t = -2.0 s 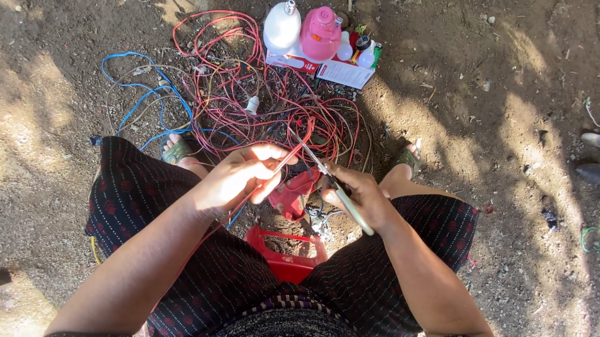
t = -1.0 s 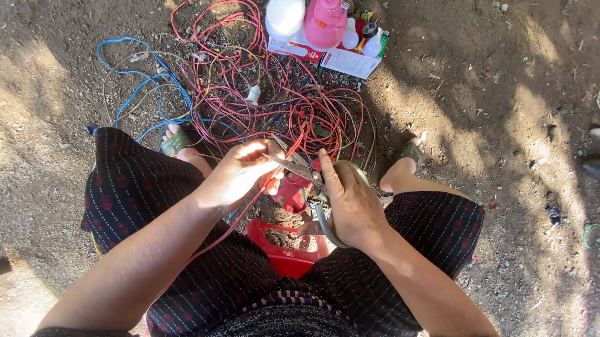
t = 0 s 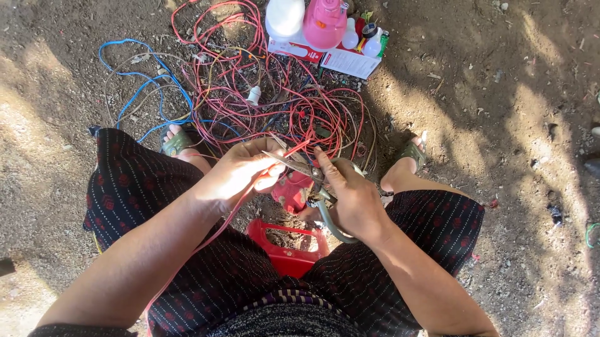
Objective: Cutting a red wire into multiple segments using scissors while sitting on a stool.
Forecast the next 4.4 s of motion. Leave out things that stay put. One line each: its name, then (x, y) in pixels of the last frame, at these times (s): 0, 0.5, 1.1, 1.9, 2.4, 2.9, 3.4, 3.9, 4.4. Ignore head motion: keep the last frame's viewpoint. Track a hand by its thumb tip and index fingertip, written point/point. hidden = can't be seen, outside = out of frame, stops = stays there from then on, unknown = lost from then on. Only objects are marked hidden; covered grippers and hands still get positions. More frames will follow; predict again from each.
scissors with pale green handles: (319, 180) (316, 180) (319, 182) (330, 180) (320, 189) (327, 184) (345, 163) (315, 188) (322, 184)
left hand: (278, 152)/(283, 156) (279, 149)/(282, 152) (279, 149)/(285, 151) (282, 157)/(288, 152) (284, 156)/(289, 151) (282, 159)/(287, 155) (283, 175)/(287, 172) (277, 162)/(278, 160) (277, 162)/(283, 155)
right hand: (298, 218)/(320, 147) (314, 196)/(324, 151) (303, 218)/(317, 156) (316, 201)/(319, 157) (317, 217)/(309, 171) (323, 209)/(316, 167) (334, 178)/(341, 155) (305, 209)/(304, 170) (311, 207)/(305, 183)

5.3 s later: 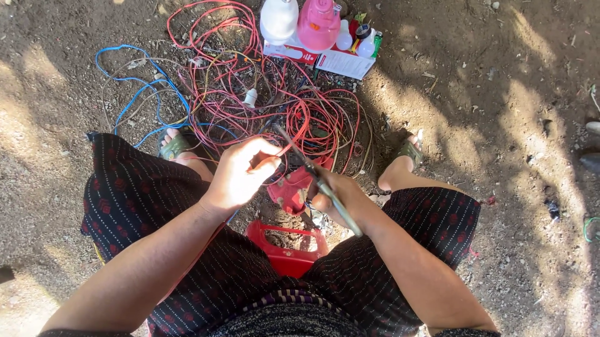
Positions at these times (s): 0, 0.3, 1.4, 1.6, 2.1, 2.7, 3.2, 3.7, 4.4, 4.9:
scissors with pale green handles: (319, 180) (323, 185) (306, 195) (319, 186) (307, 193) (305, 194) (312, 188) (308, 189) (315, 183) (315, 186)
long red wire: (286, 150) (288, 152) (281, 166) (281, 166) (278, 162) (280, 162) (283, 160) (280, 159) stops
left hand: (277, 158)/(280, 154) (284, 161)/(285, 155) (273, 175)/(277, 176) (271, 177)/(278, 177) (266, 170)/(275, 167) (269, 163)/(274, 166) (270, 163)/(279, 169) (265, 165)/(277, 171) (270, 168)/(273, 166) (272, 170)/(273, 167)
right hand: (315, 202)/(307, 179) (313, 203)/(310, 182) (299, 222)/(290, 190) (312, 209)/(304, 188) (291, 219)/(299, 174) (288, 221)/(295, 171) (308, 216)/(306, 172) (301, 223)/(303, 171) (310, 211)/(309, 172) (298, 208)/(307, 166)

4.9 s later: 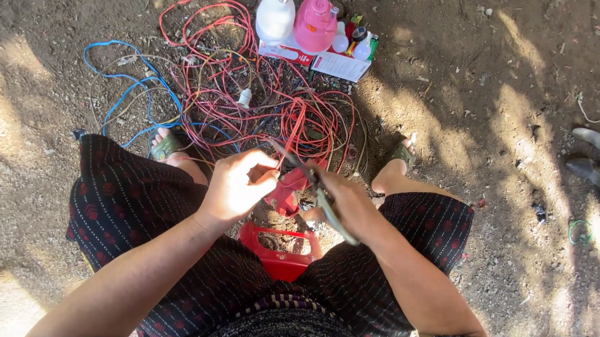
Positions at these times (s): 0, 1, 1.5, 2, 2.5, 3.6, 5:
long red wire: (283, 157) (282, 165) (282, 165) (285, 164) (279, 169) (287, 165) (283, 165)
left hand: (276, 171)/(276, 168) (273, 176)/(277, 169) (274, 174)/(281, 168) (275, 177)/(275, 172) (266, 175)/(284, 163) (264, 180)/(282, 161) (272, 177)/(277, 171)
right hand: (300, 209)/(309, 167) (303, 215)/(307, 166) (292, 224)/(306, 170) (293, 220)/(297, 192) (307, 214)/(305, 168) (306, 209)/(310, 183) (303, 219)/(307, 198)

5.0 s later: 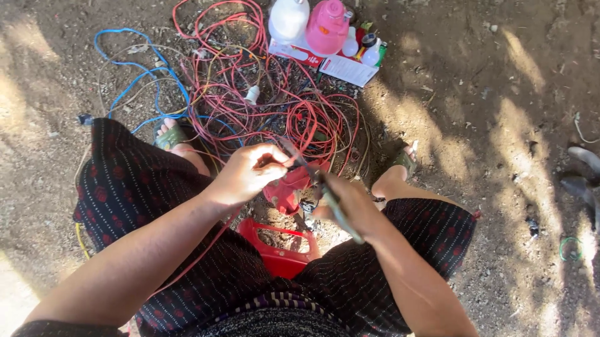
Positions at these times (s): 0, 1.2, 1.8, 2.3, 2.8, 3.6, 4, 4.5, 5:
scissors with pale green handles: (324, 188) (325, 186) (321, 189) (318, 193) (331, 184) (341, 166) (322, 186) (346, 166) (340, 171)
left hand: (282, 170)/(287, 164) (286, 160)/(282, 167) (285, 164)/(289, 162) (287, 166)/(284, 164) (291, 166)/(284, 167) (285, 170)/(291, 171) (285, 159)/(288, 169) (282, 174)/(290, 193) (278, 167)/(286, 185)
right hand: (312, 212)/(314, 192) (318, 202)/(312, 185) (317, 210)/(311, 192) (308, 214)/(304, 182) (318, 199)/(318, 175) (339, 179)/(335, 156) (313, 211)/(307, 171) (346, 186)/(326, 168) (338, 181)/(324, 167)

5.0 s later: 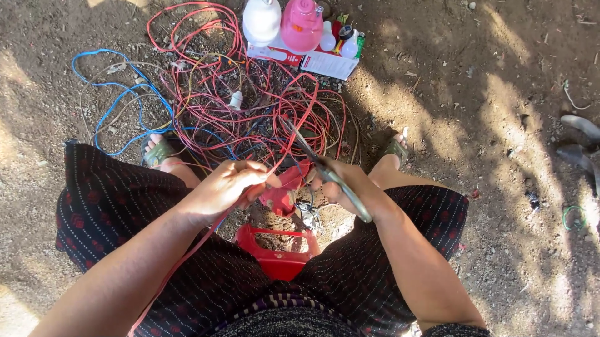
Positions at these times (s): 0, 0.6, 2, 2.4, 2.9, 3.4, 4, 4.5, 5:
scissors with pale green handles: (324, 169) (317, 184) (319, 181) (318, 183) (320, 178) (307, 196) (321, 183) (307, 196) (317, 181)
left hand: (262, 171)/(272, 189) (263, 173)/(274, 179) (267, 176)/(275, 182) (269, 174)/(277, 180) (270, 175)/(275, 177) (271, 171)/(263, 179) (264, 171)/(252, 177) stops
right hand: (321, 179)/(310, 167) (315, 194)/(302, 179) (323, 198)/(304, 185) (316, 204)/(303, 180) (317, 200)/(307, 181) (297, 215)/(292, 187) (305, 198)/(304, 178) (304, 213)/(296, 201) (305, 197)/(304, 177)

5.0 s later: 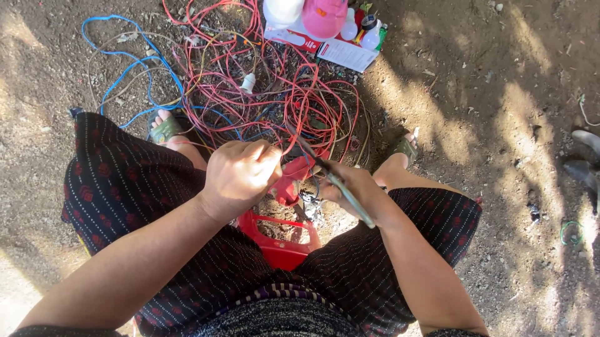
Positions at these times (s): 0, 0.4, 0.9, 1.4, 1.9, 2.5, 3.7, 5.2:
scissors with pale green handles: (330, 174) (334, 168) (314, 179) (334, 173) (335, 175) (334, 174) (325, 188) (327, 175)
long red wire: (288, 150) (291, 152) (279, 134) (287, 140) (284, 139) (284, 137) (279, 139) (279, 141)
left hand: (283, 159)/(269, 163) (284, 163)/(273, 164) (270, 143)/(275, 142) (281, 150)/(286, 145) (277, 150)/(283, 142) (279, 147)/(281, 143) (268, 145)/(259, 157) (270, 148)/(259, 162)
right hand: (318, 189)/(316, 169) (324, 179)/(320, 167) (292, 211)/(313, 160) (316, 201)/(331, 158) (315, 204)/(330, 162) (319, 202)/(330, 156) (304, 211)/(318, 166) (313, 201)/(328, 157)

